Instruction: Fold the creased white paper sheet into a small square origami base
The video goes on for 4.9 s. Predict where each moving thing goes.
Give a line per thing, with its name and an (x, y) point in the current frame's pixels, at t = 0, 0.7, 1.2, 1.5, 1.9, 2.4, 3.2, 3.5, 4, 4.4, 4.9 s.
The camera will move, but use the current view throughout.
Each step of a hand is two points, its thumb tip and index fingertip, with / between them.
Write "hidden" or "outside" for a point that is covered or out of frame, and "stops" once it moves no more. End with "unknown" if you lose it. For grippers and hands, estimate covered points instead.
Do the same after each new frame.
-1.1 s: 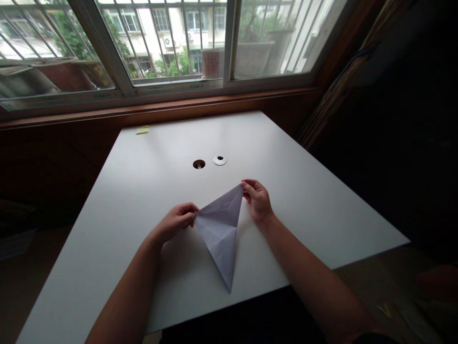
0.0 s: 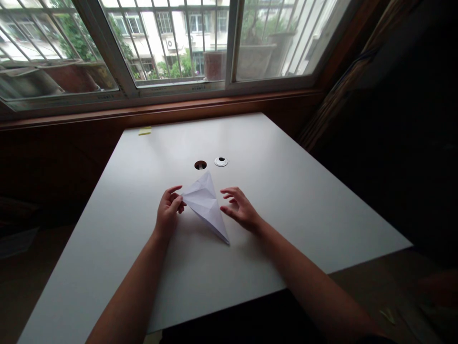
creased white paper sheet: (205, 204) (207, 200) (215, 193) (216, 193) (215, 190) (217, 193) (212, 187) (211, 194) (208, 203) (205, 203) (202, 202)
left hand: (182, 197)/(181, 187) (187, 199)/(189, 191) (189, 210)/(199, 198) (191, 211)/(201, 200) (194, 210)/(201, 201) (190, 206)/(197, 201) (167, 194)/(166, 186) (177, 196)/(171, 183) (184, 196)/(183, 190) (194, 211)/(191, 193) (196, 213)/(192, 189)
right hand: (222, 209)/(221, 193) (223, 209)/(223, 185) (234, 195)/(244, 177) (239, 195)/(246, 176) (246, 193)/(244, 177) (246, 191)/(246, 175) (246, 190)/(249, 191) (244, 187)/(248, 189) (229, 205)/(230, 182) (219, 218)/(216, 189) (211, 220)/(209, 190)

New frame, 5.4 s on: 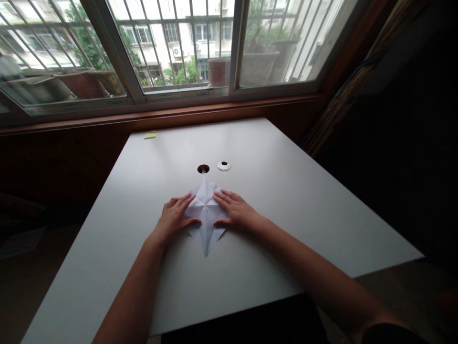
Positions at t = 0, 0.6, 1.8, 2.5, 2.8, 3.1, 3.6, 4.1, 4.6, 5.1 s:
left hand: (198, 220)/(196, 196) (205, 229)/(205, 201) (204, 219)/(207, 214) (196, 213)/(202, 209) (192, 211)/(198, 206) (192, 209)/(197, 203) (190, 210)/(195, 203) (189, 209)/(194, 202) (196, 215)/(197, 207) (192, 211)/(191, 205)
right hand: (216, 226)/(213, 196) (216, 232)/(211, 198) (216, 226)/(214, 211) (205, 216)/(207, 209) (211, 216)/(211, 208) (212, 218)/(214, 212) (212, 215)/(210, 204) (214, 211)/(214, 207) (211, 214)/(205, 211) (218, 208)/(216, 186)

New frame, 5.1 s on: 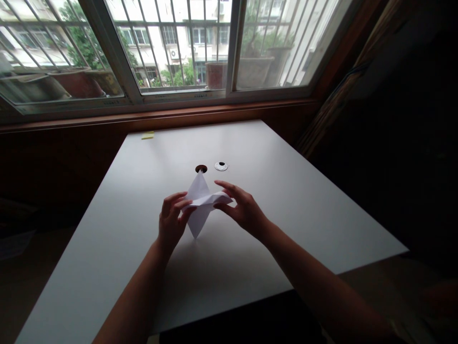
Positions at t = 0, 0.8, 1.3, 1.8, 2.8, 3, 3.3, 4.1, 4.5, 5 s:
creased white paper sheet: (202, 203) (209, 200) (212, 196) (212, 199) (209, 199) (209, 201) (206, 201) (200, 195) (202, 198) (208, 206)
left hand: (192, 208)/(191, 202) (196, 211)/(194, 198) (199, 212)/(197, 197) (195, 209)/(195, 201) (196, 210)/(183, 191) (196, 212)/(185, 192) (196, 211)/(185, 193) (188, 210)/(188, 202) (194, 213)/(196, 207) (199, 216)/(200, 209)
right hand: (218, 204)/(216, 183) (219, 204)/(220, 182) (221, 194)/(228, 175) (223, 193)/(222, 195) (232, 185)/(234, 182) (232, 183)/(239, 174) (228, 188)/(235, 176) (223, 206)/(216, 197) (212, 214)/(204, 208) (207, 213)/(205, 199)

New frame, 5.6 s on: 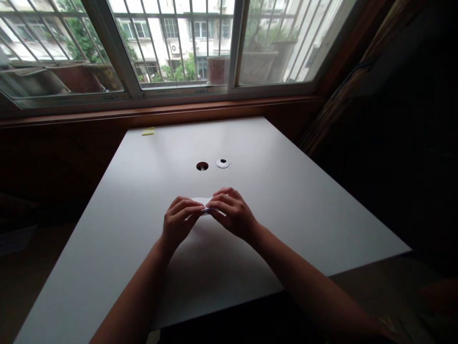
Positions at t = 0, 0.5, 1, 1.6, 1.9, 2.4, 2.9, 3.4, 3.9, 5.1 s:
creased white paper sheet: (205, 204) (204, 205) (205, 201) (207, 197) (206, 194) (208, 197) (212, 211) (219, 206) (222, 212) (208, 213)
left hand: (202, 213)/(206, 209) (203, 213)/(206, 209) (203, 212)/(206, 209) (202, 212)/(206, 207) (202, 213)/(207, 209) (203, 211)/(207, 205) (204, 210)/(205, 210) (199, 201)/(199, 199) (197, 198)/(197, 198) (197, 201)/(196, 191)
right hand: (211, 212)/(207, 208) (210, 211)/(206, 209) (209, 210)/(207, 207) (214, 210)/(206, 207) (213, 215)/(206, 210) (214, 215)/(208, 213) (216, 203)/(215, 202) (224, 195)/(224, 197) (226, 194)/(224, 196) (223, 206)/(221, 199)

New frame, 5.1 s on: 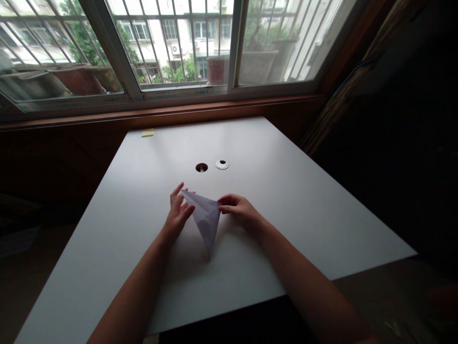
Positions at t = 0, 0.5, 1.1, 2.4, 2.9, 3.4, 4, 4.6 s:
creased white paper sheet: (205, 217) (198, 214) (197, 213) (201, 207) (196, 214) stops
left hand: (193, 205)/(193, 194) (192, 203)/(196, 207) (193, 203)/(198, 206) (204, 213)/(198, 194) (195, 204)/(183, 186) (193, 202)/(184, 187) (189, 200)/(182, 188) (190, 199)/(185, 189)
right hand: (220, 209)/(218, 202) (218, 212)/(218, 209) (215, 216)/(215, 213) (219, 206)/(219, 205) (215, 212)/(215, 204) (214, 210)/(216, 205) (218, 205)/(216, 205) (216, 211)/(213, 210)

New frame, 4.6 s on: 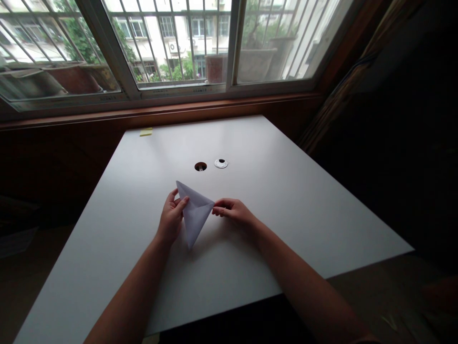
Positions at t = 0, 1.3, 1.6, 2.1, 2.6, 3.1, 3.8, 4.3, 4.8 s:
creased white paper sheet: (195, 211) (223, 189) (212, 195) (203, 195) (204, 195) (201, 196) (201, 198) (203, 196) (205, 207)
left hand: (188, 198)/(183, 188) (188, 202)/(183, 190) (197, 210)/(197, 200) (201, 215)/(204, 213) stops
right hand: (214, 210)/(211, 209) (238, 196)/(236, 191) (227, 204)/(222, 199) (215, 214)/(208, 209) (214, 214)/(209, 210) (213, 214)/(209, 209) (212, 217)/(208, 213) (209, 215)/(208, 206) (211, 216)/(206, 212)

